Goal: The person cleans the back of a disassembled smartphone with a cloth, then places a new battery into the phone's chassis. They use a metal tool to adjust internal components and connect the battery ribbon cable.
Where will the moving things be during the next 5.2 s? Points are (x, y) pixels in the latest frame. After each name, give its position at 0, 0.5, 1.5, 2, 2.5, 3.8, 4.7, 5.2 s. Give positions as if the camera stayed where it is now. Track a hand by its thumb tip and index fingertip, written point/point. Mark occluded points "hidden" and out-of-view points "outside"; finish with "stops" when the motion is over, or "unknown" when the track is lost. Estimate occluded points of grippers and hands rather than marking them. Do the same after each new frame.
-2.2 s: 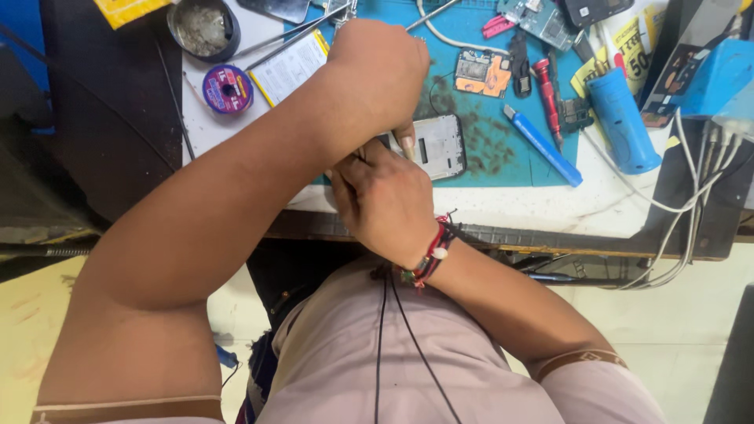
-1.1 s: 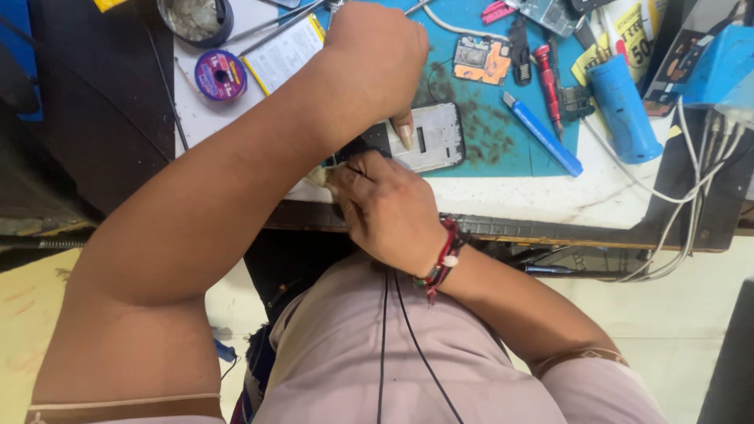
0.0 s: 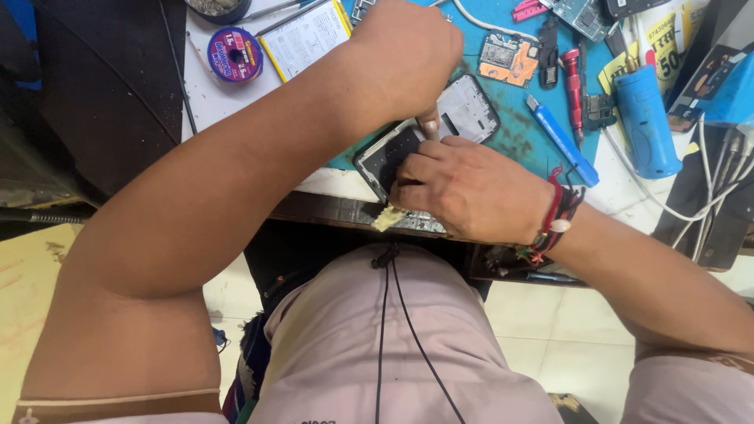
phone chassis frame: (425, 139) (431, 141) (436, 137) (427, 153) (434, 159) (448, 167) (456, 163) (459, 154)
stained yellow cloth: (390, 217) (417, 201) (418, 206) (580, 111) (624, 85) stops
yellow packaging envelope: outside outside outside outside outside outside (229, 32) (427, 199)
left hand: (422, 130)/(412, 83) (427, 129)/(424, 84) (431, 134)/(423, 90) (429, 140)/(414, 107) (411, 225)/(374, 159) (153, 38)/outside (90, 105)/(108, 70) (313, 186)/(313, 149)
right hand: (433, 210)/(396, 201) (459, 191)/(426, 186) (459, 206)/(431, 192) (613, 113)/(614, 109) (587, 167)/(601, 176) (447, 205)/(460, 167) (452, 204)/(482, 175) (474, 205)/(461, 168)

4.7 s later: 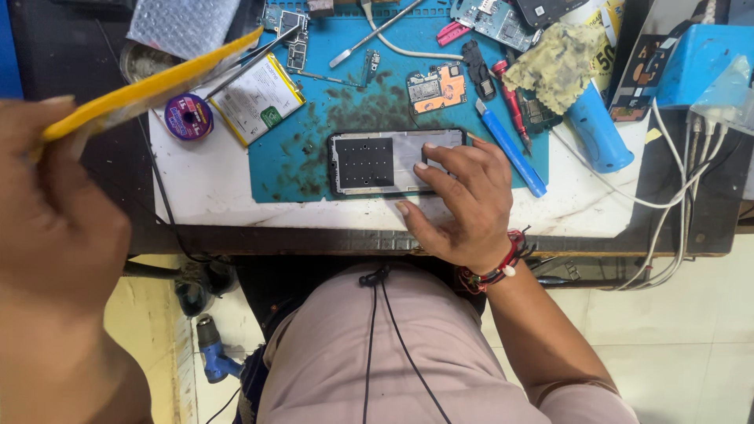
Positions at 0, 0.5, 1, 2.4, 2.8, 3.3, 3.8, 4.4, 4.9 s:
phone chassis frame: (398, 163) (392, 154) (392, 154) (392, 154) (392, 154) (392, 154) (392, 154) (382, 154) (397, 138)
yellow packaging envelope: (153, 88) (347, 198) (307, 254) hidden hidden hidden hidden hidden hidden
yellow-backed replacement screen: hidden hidden (407, 213) (471, 228) (473, 232) (484, 228) (506, 245) (612, 218) (596, 233)
left hand: (56, 166)/(66, 136) (262, 204)/(259, 171) (354, 334)/(310, 142) (405, 218)/(427, 212) (421, 246)/(421, 197) (421, 247)/(436, 226) (422, 257)/(441, 242) (360, 201)/(329, 101) (408, 193)/(392, 82)
right hand: (405, 202)/(424, 170) (415, 198)/(406, 167) (421, 212)/(388, 193) (448, 271)/(493, 179) (463, 253)/(499, 197) (482, 234)/(509, 196) (467, 281)/(516, 193) (613, 262)/(646, 177) (577, 274)/(616, 176)

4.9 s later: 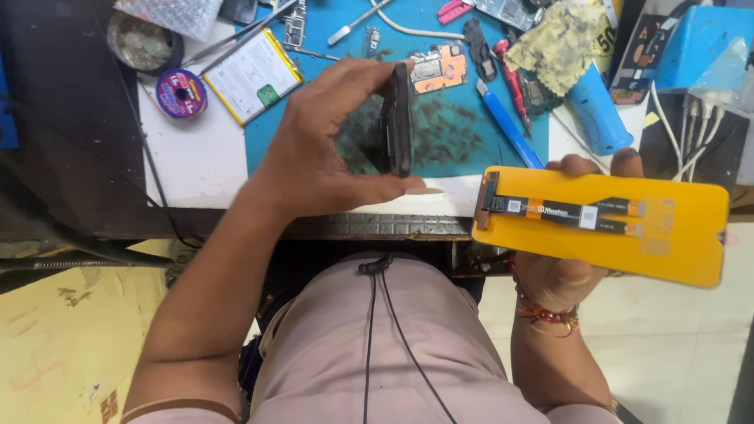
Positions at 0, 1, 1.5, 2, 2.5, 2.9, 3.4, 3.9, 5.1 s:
phone chassis frame: (398, 121) (345, 150) (362, 161) (377, 175) (382, 188) (379, 204) (383, 187) (381, 170) (389, 165)
yellow-backed replacement screen: (601, 226) (487, 189) (503, 188) (502, 205) (471, 216) (402, 212) (393, 187) (382, 169) (391, 164)
left hand: (408, 181)/(394, 60) (307, 207)/(342, 82) (346, 234)/(358, 103) (368, 246)/(368, 124) (377, 257)/(378, 140) (386, 263)/(397, 150) (369, 251)/(381, 131) (349, 162)/(364, 160) (328, 143)/(338, 122)
right hand: (580, 268)/(624, 167) (440, 245)/(496, 133) (460, 256)/(513, 134) (453, 272)/(498, 151) (425, 274)/(474, 153) (387, 255)/(432, 168) (372, 244)/(405, 175) (385, 209)/(409, 152) (448, 192)/(449, 183)

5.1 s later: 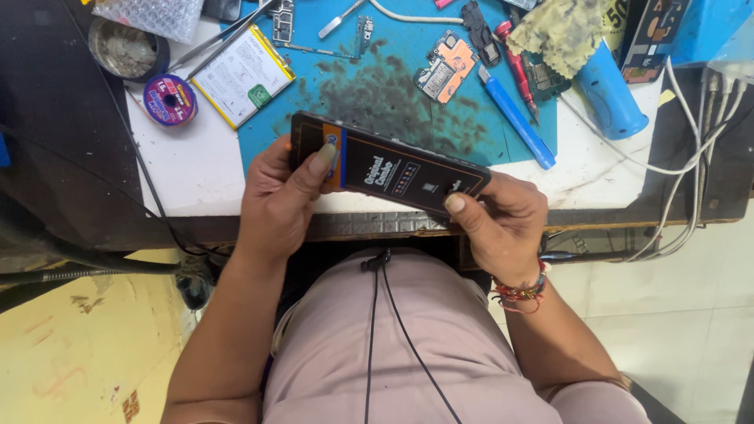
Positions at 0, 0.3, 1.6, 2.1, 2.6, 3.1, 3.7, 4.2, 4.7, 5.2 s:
phone chassis frame: (389, 167) (340, 163) (321, 162) (355, 191) (360, 198) (372, 202) (378, 202) (382, 205) (391, 222) (391, 225)
copper-shielded motherboard: (445, 67) (445, 67) (430, 125) (408, 146) (402, 140) (384, 142) (386, 151) (400, 149) (407, 167) (400, 185)
left hand: (321, 153)/(330, 129) (332, 154)/(354, 116) (253, 152)/(351, 108) (287, 165)/(387, 154) (298, 168)/(394, 154) (314, 172)/(399, 151) (351, 200)/(407, 167) (359, 199)/(378, 159) (383, 225)/(387, 180) (393, 229)/(390, 186)
right hand: (451, 196)/(452, 186) (419, 215)/(408, 196) (460, 127)/(464, 119) (451, 148)/(447, 124) (442, 143)/(446, 122) (428, 142)/(431, 122) (427, 146)/(427, 130) (440, 145)/(444, 130) (447, 165)/(449, 150) (433, 180)/(435, 163)

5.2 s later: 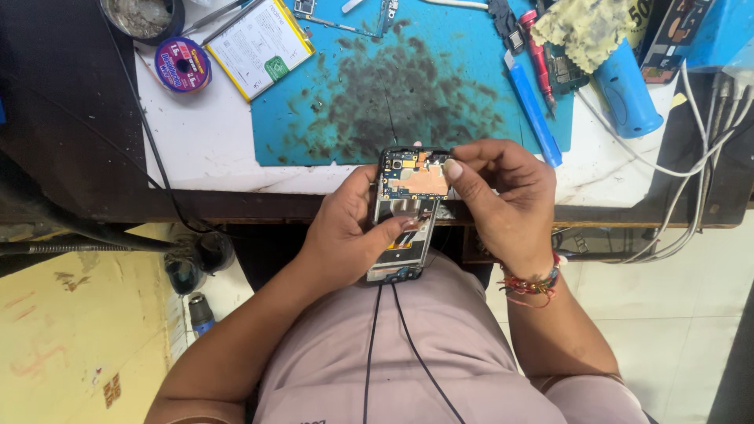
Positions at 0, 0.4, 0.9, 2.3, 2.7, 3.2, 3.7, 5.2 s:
phone chassis frame: (405, 214) (405, 215) (402, 211) (406, 217) (373, 166) (360, 158) (358, 158) (392, 195)
copper-shielded motherboard: (416, 174) (415, 174) (409, 170) (409, 173) (350, 113) (322, 105) (319, 108) (386, 149)
left hand: (407, 219)/(406, 175) (405, 212)/(401, 175) (399, 198)/(400, 172) (390, 186)/(411, 172) (336, 136)/(361, 125) (312, 133)/(330, 124) (309, 135)/(328, 126) (376, 176)/(391, 145)
right hand: (453, 171)/(455, 154) (453, 167)/(458, 151) (445, 164)/(449, 150) (432, 171)/(434, 173) (485, 168)/(455, 150) (468, 206)/(426, 201) (457, 209)/(423, 200) (442, 151)/(435, 148)

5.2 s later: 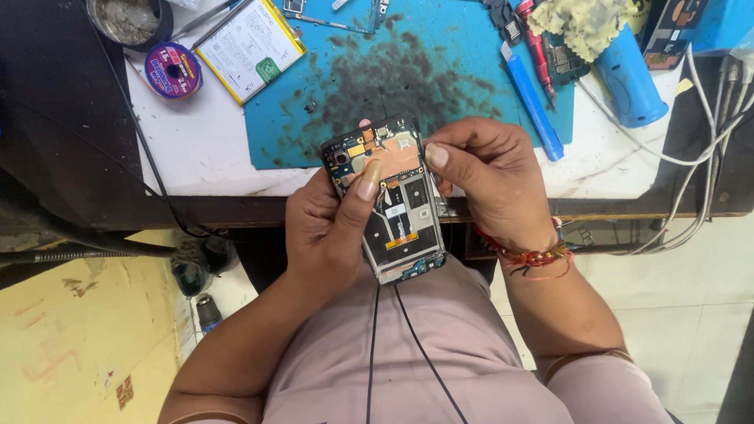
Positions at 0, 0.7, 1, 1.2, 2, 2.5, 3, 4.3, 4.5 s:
phone chassis frame: (385, 200) (361, 193) (347, 183) (347, 181) (343, 179) (342, 177) (343, 175) (145, 189) (159, 183)
copper-shielded motherboard: (377, 153) (350, 141) (332, 131) (328, 128) (323, 124) (321, 122) (320, 120) (73, 134) (86, 130)
left hand: (367, 182)/(383, 149) (339, 168)/(349, 138) (320, 156)/(326, 118) (317, 148)/(334, 134) (313, 145)/(332, 139) (311, 141)/(331, 135) (310, 138)/(330, 127) (59, 176)/(125, 166) (81, 173)/(132, 155)
right hand: (436, 152)/(429, 150) (420, 204)/(413, 172) (421, 238)/(413, 207) (426, 238)/(415, 215) (441, 232)/(422, 221) (438, 234)/(420, 225) (437, 234)/(421, 223) (505, 186)/(523, 171) (520, 187)/(534, 169)

